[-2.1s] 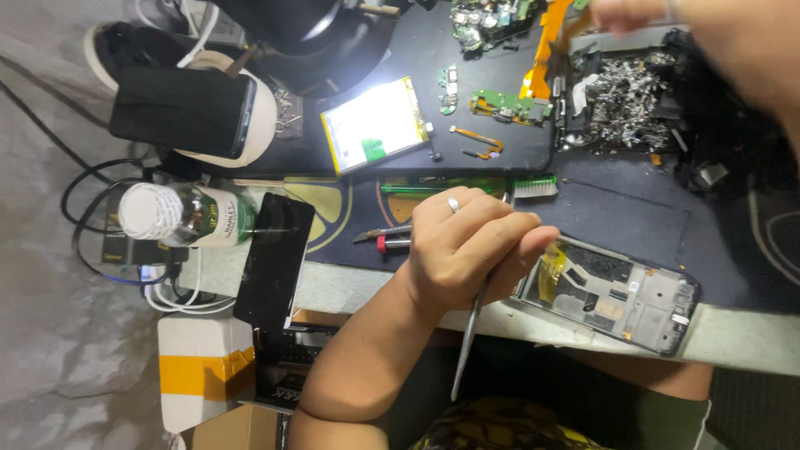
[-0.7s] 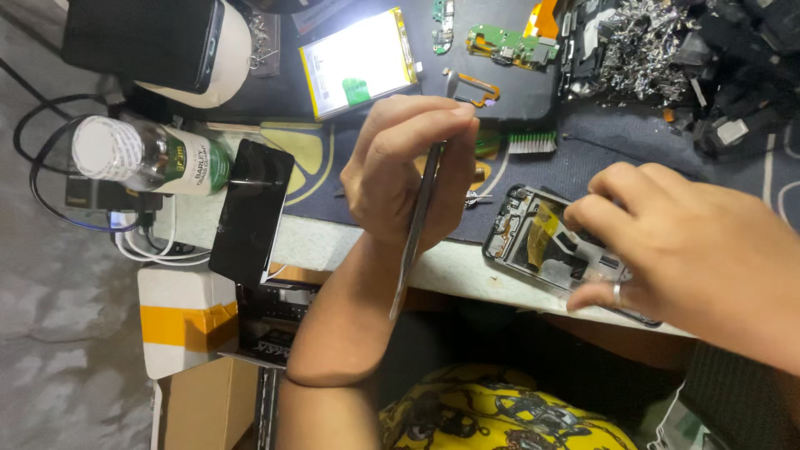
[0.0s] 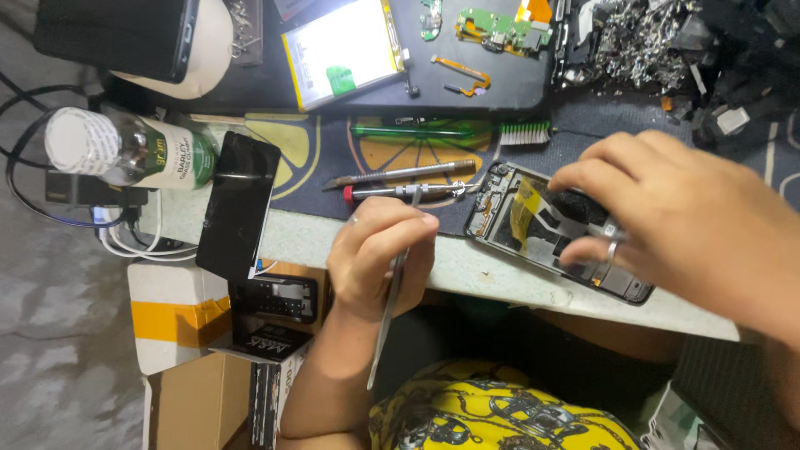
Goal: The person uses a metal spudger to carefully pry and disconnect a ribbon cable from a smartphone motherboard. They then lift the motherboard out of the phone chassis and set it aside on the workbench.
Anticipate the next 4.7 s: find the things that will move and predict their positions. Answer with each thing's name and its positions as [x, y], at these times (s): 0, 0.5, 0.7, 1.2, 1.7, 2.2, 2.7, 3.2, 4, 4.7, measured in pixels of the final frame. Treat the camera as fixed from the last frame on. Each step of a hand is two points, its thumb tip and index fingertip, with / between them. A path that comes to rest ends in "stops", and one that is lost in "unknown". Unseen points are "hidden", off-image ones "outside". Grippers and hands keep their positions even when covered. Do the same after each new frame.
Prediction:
smartphone chassis frame: [560, 234] [558, 229] [550, 230] [567, 224] [573, 225] [572, 245] [575, 244] [571, 251] [549, 235] [539, 233]
thin metal spudger: [392, 290] [415, 303] [431, 316] [456, 302] [457, 307] [404, 248] [423, 256] [425, 251] [416, 242] [395, 236]
left hand: [428, 219]/[426, 216] [455, 229]/[467, 213] [473, 247]/[483, 226] [485, 253]/[508, 212] [480, 256]/[489, 237] [447, 200]/[447, 190] [444, 225]/[442, 221] [447, 222]/[442, 219] [436, 195]/[433, 199] [431, 187]/[430, 183]
right hand: [572, 262]/[566, 183] [570, 243]/[539, 193] [575, 239]/[533, 197] [675, 141]/[637, 129] [629, 213]/[632, 188] [646, 216]/[631, 187] [651, 258]/[653, 202] [638, 274]/[631, 227] [620, 210]/[598, 188] [620, 210]/[600, 174]

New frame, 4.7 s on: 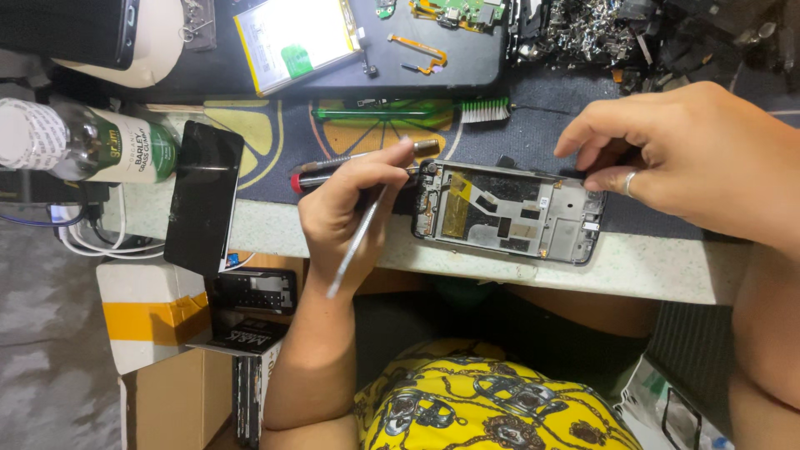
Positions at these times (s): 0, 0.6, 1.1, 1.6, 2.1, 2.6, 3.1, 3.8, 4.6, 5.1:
smartphone chassis frame: [510, 212] [488, 215] [479, 219] [480, 215] [480, 214] [480, 215] [481, 214] [480, 213] [479, 214] [485, 209]
thin metal spudger: [365, 225] [445, 329] [486, 294] [496, 288] [495, 288] [494, 289] [495, 287] [497, 288] [497, 288] [426, 281]
left hand: [400, 172]/[398, 167] [491, 260]/[502, 247] [508, 277]/[514, 257] [515, 275]/[518, 261] [513, 271]/[519, 253] [514, 266]/[516, 250] [512, 266]/[516, 249] [519, 272]/[518, 258] [518, 274]/[516, 258] [471, 242]/[478, 237]
right hand: [593, 187]/[572, 151] [565, 201]/[548, 174] [555, 206]/[541, 183] [557, 200]/[540, 182] [555, 202]/[537, 182] [558, 201]/[538, 182] [557, 203]/[536, 181] [557, 200]/[537, 181] [557, 202]/[539, 181] [558, 199]/[546, 182]

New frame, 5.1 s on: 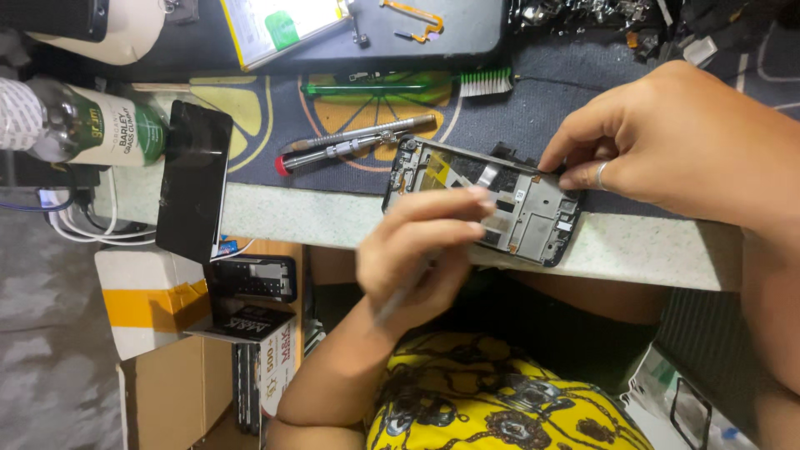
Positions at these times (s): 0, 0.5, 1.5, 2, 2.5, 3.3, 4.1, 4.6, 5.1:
smartphone chassis frame: [488, 194] [481, 201] [522, 181] [513, 183] stops
thin metal spudger: [421, 270] [413, 299] [433, 245] [440, 251] stops
left hand: [470, 228]/[477, 223] [446, 255]/[445, 244] [487, 191]/[485, 172] [494, 193]/[485, 185] stops
right hand: [566, 182]/[553, 165] [575, 186]/[556, 166] [596, 162]/[572, 152] [573, 194]/[567, 182] [566, 196]/[561, 182] [575, 197]/[566, 188] [575, 201]/[567, 191] [550, 196]/[549, 187] [550, 198]/[547, 184]

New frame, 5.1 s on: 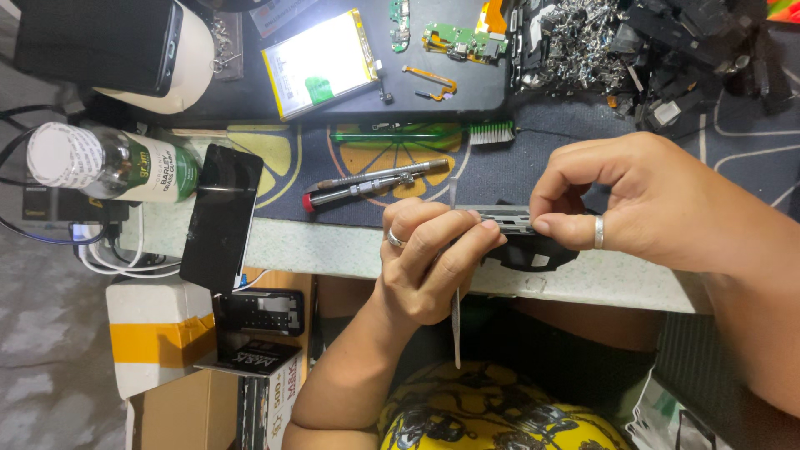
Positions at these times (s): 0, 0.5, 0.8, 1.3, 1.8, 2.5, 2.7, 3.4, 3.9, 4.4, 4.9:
thin metal spudger: [455, 285] [454, 286] [455, 285] [456, 283] [459, 286] [456, 282] [458, 281] [458, 284] [453, 285] [448, 286] [410, 313]
left hand: [500, 236]/[494, 225] [500, 235]/[494, 223] [500, 234]/[495, 225] [500, 236]/[497, 224] [503, 238]/[498, 227] [502, 240]/[496, 226] [502, 242]/[497, 225] [499, 246]/[497, 229] [501, 240]/[496, 232] [495, 235]/[487, 230] [476, 261]/[473, 253]
right hand: [545, 235]/[542, 223] [541, 235]/[542, 227] [560, 237]/[545, 225] [572, 234]/[551, 226] [576, 236]/[554, 226] [581, 239]/[557, 229] [579, 238]/[558, 229] [577, 242]/[555, 230] [568, 241]/[547, 227] [597, 247]/[572, 224] [596, 241]/[576, 219]

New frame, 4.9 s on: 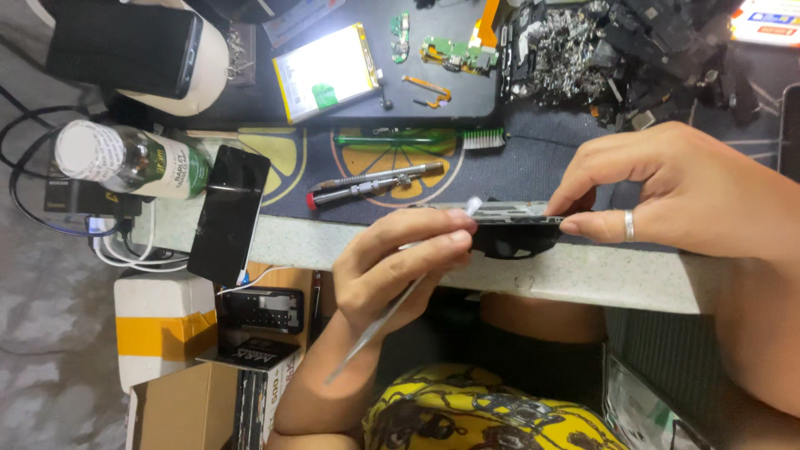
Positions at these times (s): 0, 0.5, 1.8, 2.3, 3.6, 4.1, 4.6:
smartphone chassis frame: [502, 215] [513, 214] [512, 213] [512, 213] [500, 232] [501, 235] [501, 227]
thin metal spudger: [402, 294] [423, 295] [419, 285] [420, 284] [354, 164] [368, 166] [368, 166]
metal craft knife: [379, 175] [379, 175] [379, 175] [379, 175] [379, 175] [377, 178] [371, 159]
left hand: [464, 249]/[460, 238] [480, 252]/[493, 240] [506, 247]/[492, 233] [507, 245]/[490, 232] [340, 172]/[341, 152] [337, 189]/[346, 181] [336, 180]/[338, 166]
right hand: [578, 237]/[560, 217] [578, 237]/[562, 217] [571, 240]/[559, 221] [573, 241]/[560, 220] [578, 263]/[533, 239] [577, 268]/[534, 243] [576, 261]/[533, 231]

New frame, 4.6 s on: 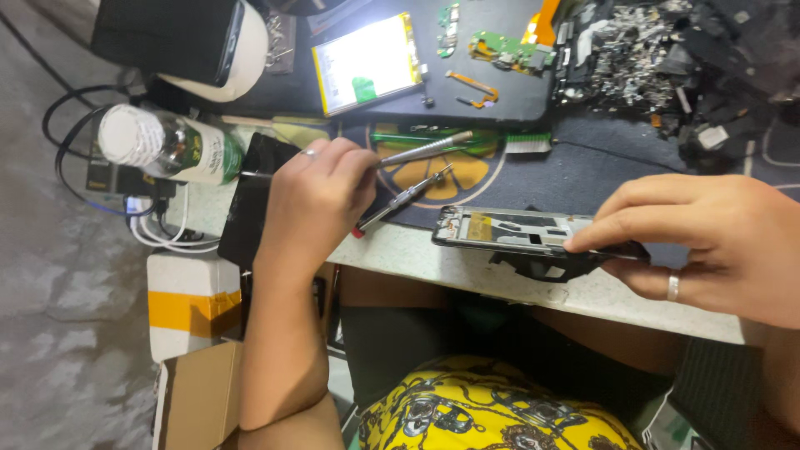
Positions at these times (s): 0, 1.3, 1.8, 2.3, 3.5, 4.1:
smartphone chassis frame: [538, 235] [553, 224] stops
metal craft knife: [406, 155] [442, 292] [447, 301] [459, 352] [453, 306] [448, 277]
left hand: [368, 175]/[372, 161] [511, 268]/[498, 268] [514, 275]/[505, 272] [530, 306]/[526, 287] [520, 285]/[503, 276] [521, 274]/[510, 258]
right hand: [617, 277]/[573, 243] [615, 260]/[593, 227] [614, 260]/[592, 227] [615, 259]/[593, 224] [616, 258]/[593, 223] [609, 269]/[587, 236]

